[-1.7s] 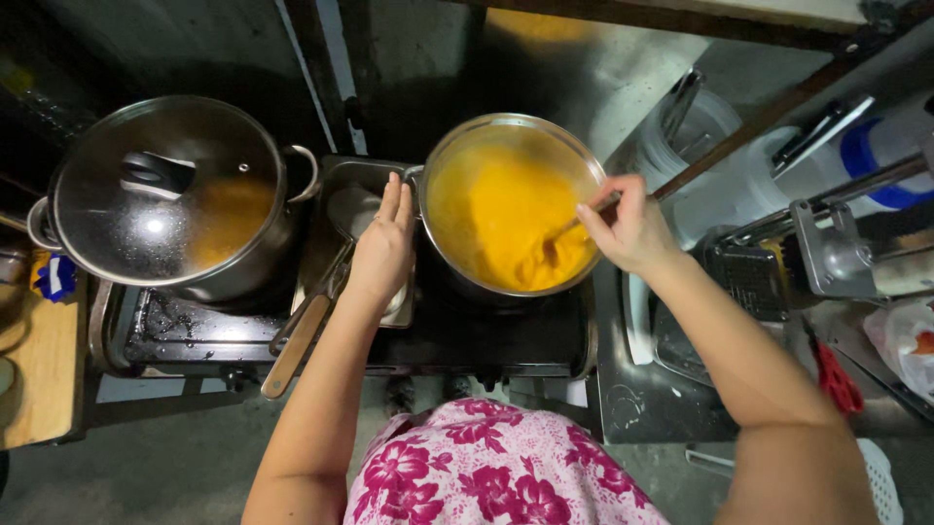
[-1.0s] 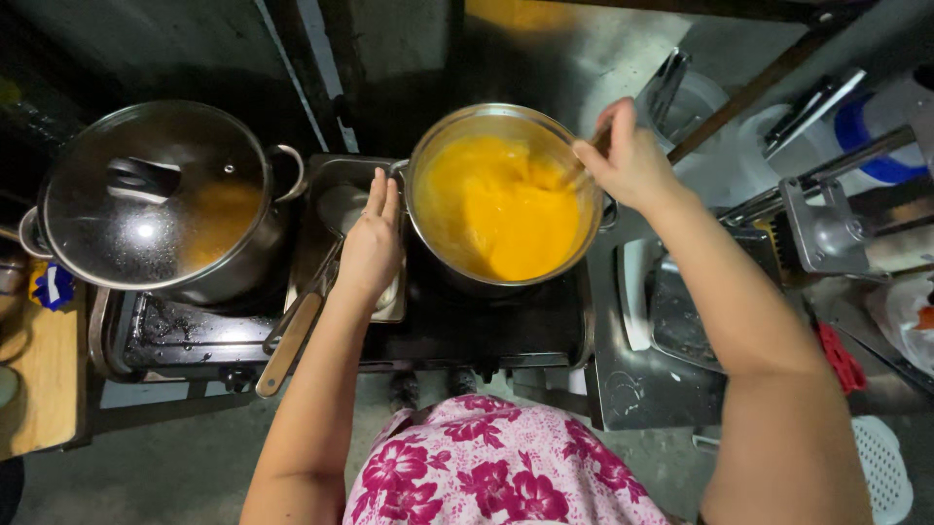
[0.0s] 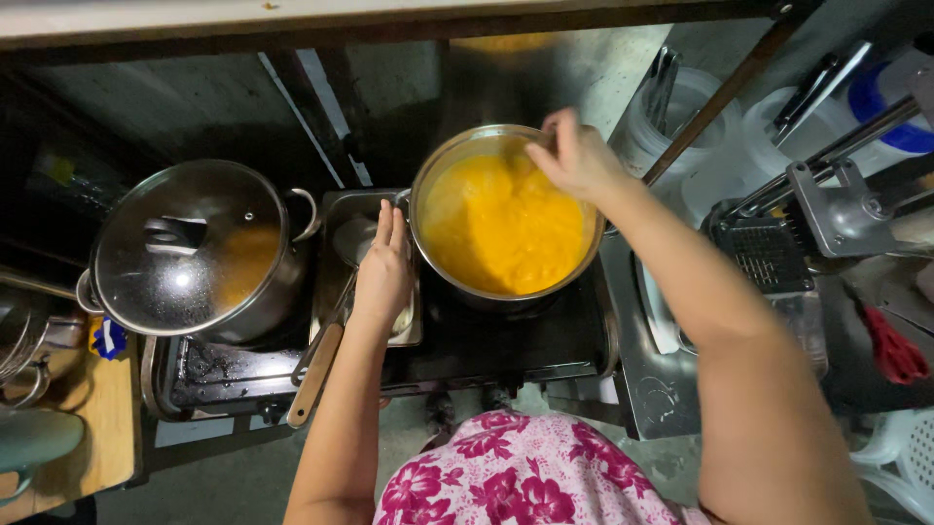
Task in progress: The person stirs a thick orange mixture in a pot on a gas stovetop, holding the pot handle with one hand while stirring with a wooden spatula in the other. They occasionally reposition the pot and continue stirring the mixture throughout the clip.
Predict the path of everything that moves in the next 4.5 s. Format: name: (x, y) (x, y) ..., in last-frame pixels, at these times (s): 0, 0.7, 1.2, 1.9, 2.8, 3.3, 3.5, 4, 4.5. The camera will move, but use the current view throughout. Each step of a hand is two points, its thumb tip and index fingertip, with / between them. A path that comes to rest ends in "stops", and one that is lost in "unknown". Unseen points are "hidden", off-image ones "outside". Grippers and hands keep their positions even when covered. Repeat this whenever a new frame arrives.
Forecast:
wooden spatula: (534, 152) (601, 221) (468, 237) (505, 176) (447, 236) (533, 189) (528, 181) (453, 236) (515, 270)
left hand: (398, 255)/(393, 210) (397, 269)/(393, 222) (375, 276)/(373, 227) (355, 284)/(354, 234) (360, 278)/(356, 231) (356, 281)/(357, 231) (357, 281)/(356, 232) (368, 275)/(365, 228) (371, 266)/(369, 217)
right hand: (532, 148)/(553, 121) (591, 213)/(619, 187) (472, 223)/(499, 201) (507, 149)/(559, 128) (450, 217)/(477, 200) (542, 154)/(577, 144) (537, 145)/(572, 139) (450, 215)/(476, 198) (516, 264)/(539, 242)

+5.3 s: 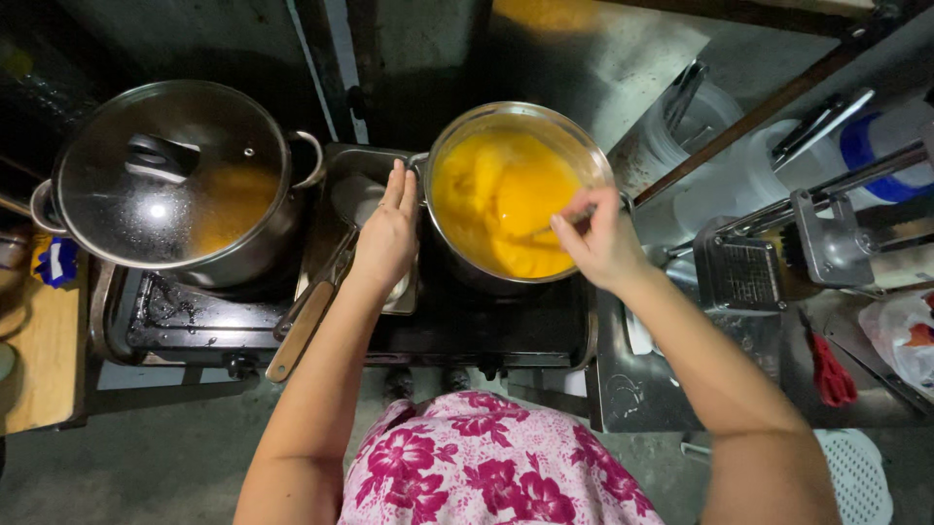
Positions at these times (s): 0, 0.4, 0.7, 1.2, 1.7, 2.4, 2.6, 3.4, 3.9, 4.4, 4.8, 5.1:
wooden spatula: (552, 226) (550, 246) (512, 182) (547, 210) (563, 236) (549, 181) (567, 216) (532, 153) (572, 204) (599, 176) (545, 115) (586, 144)
right hand: (557, 220)/(584, 198) (561, 237)/(588, 219) (519, 167)/(542, 149) (557, 195)/(585, 175) (575, 226)/(604, 208) (554, 168)/(579, 147) (574, 204)/(601, 181) (536, 143)/(561, 123) (575, 195)/(600, 173) (599, 167)/(623, 143) (540, 115)/(558, 94) (591, 129)/(614, 106)

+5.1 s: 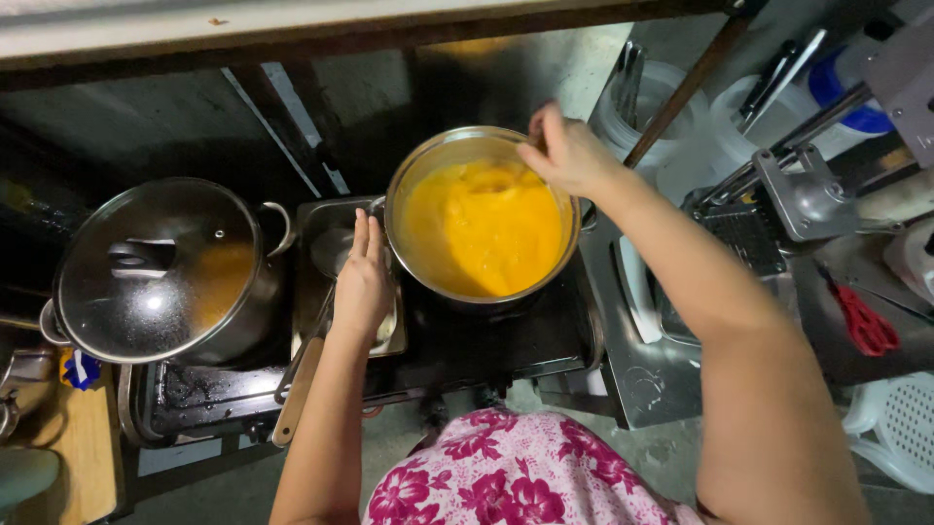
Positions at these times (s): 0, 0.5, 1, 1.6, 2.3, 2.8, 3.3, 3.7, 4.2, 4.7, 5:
wooden spatula: (522, 163) (563, 252) (491, 255) (526, 172) (426, 243) (414, 238) (527, 191) (480, 172) (435, 274) (461, 189) (529, 179)
left hand: (376, 271)/(370, 217) (381, 269)/(379, 229) (477, 328)/(475, 291) (371, 283)/(357, 236) (355, 267)/(338, 223) (353, 267)/(336, 222) (355, 268)/(338, 223) (357, 267)/(341, 223) (360, 263)/(344, 217) stops
right hand: (523, 148)/(539, 121) (556, 237)/(583, 217) (489, 265)/(500, 235) (535, 156)/(560, 118) (426, 230)/(445, 202) (418, 219)/(435, 188) (532, 171)/(560, 140) (474, 163)/(521, 116) (432, 264)/(448, 227) (458, 168)/(488, 135) (534, 158)/(566, 133)

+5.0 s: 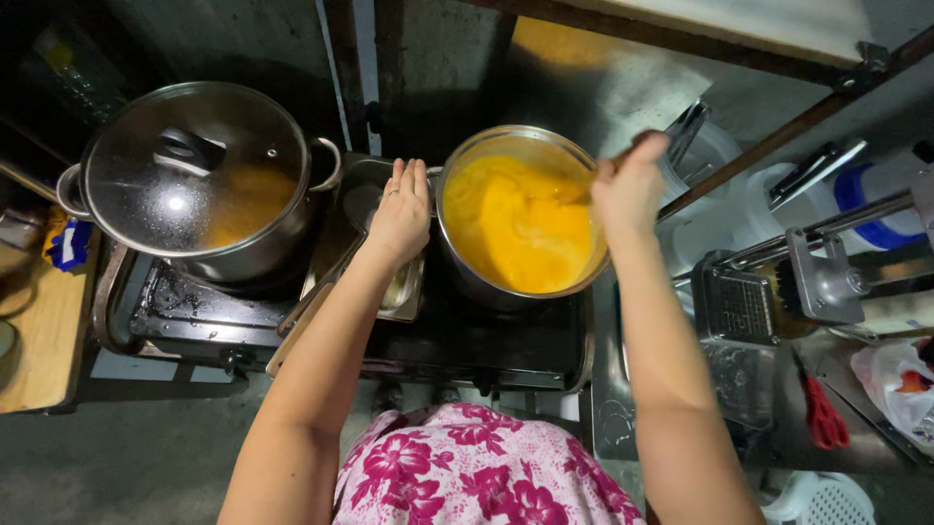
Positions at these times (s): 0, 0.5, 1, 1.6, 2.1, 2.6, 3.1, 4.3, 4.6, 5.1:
wooden spatula: (594, 178) (562, 155) (507, 234) (602, 179) (549, 200) (553, 220) (605, 195) (610, 201) (614, 234) (557, 252)
right hand: (604, 160)/(643, 145) (562, 144)/(613, 109) (503, 229)/(529, 198) (610, 159)/(646, 134) (547, 190)/(579, 162) (566, 196)/(603, 167) (607, 181)/(641, 156) (612, 191)/(642, 163) (614, 226)/(651, 198) (562, 240)/(602, 216)

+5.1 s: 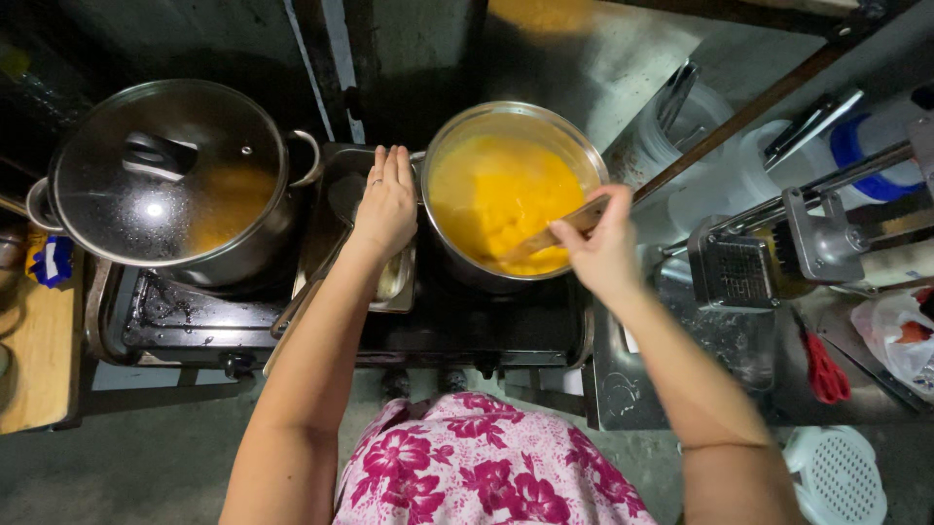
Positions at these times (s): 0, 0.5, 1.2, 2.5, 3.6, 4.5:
wooden spatula: (552, 235) (598, 182) (599, 170) (575, 197) (543, 170) (536, 183)
left hand: (403, 196)/(397, 149) (407, 189)/(400, 143) (419, 188)/(414, 144) (422, 194)/(417, 147) (417, 197)/(411, 149) (409, 195)/(402, 150)
right hand: (555, 222)/(595, 195) (597, 178)/(623, 150) (598, 172)/(616, 142) (576, 200)/(595, 175) (546, 173)/(564, 152) (545, 177)/(564, 159)

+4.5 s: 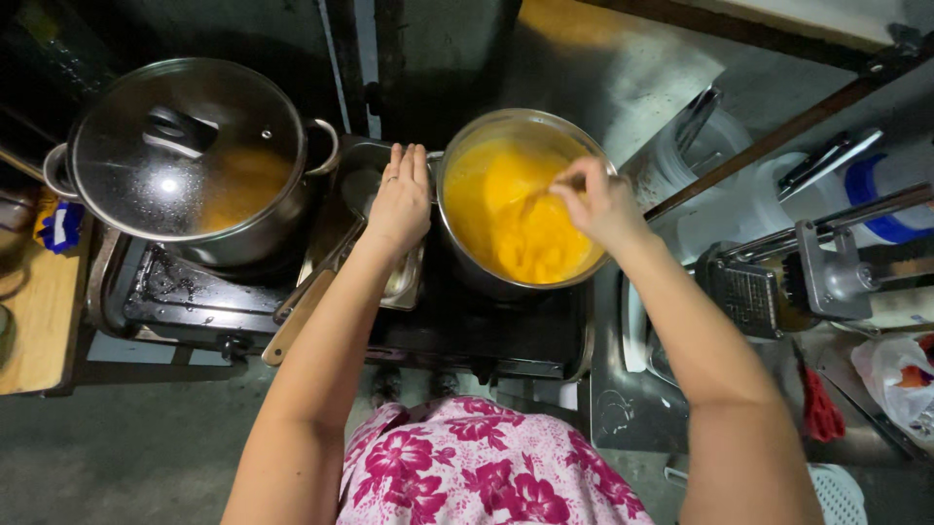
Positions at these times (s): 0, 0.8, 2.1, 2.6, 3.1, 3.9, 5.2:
wooden spatula: (546, 191) (531, 248) (578, 154) (534, 249) (522, 200) (559, 258) (577, 257)
right hand: (556, 186)/(576, 169) (533, 243)/(563, 220) (575, 144)/(640, 119) (536, 241)/(564, 213) (530, 200)/(547, 174) (559, 263)/(582, 237) (578, 263)/(599, 238)

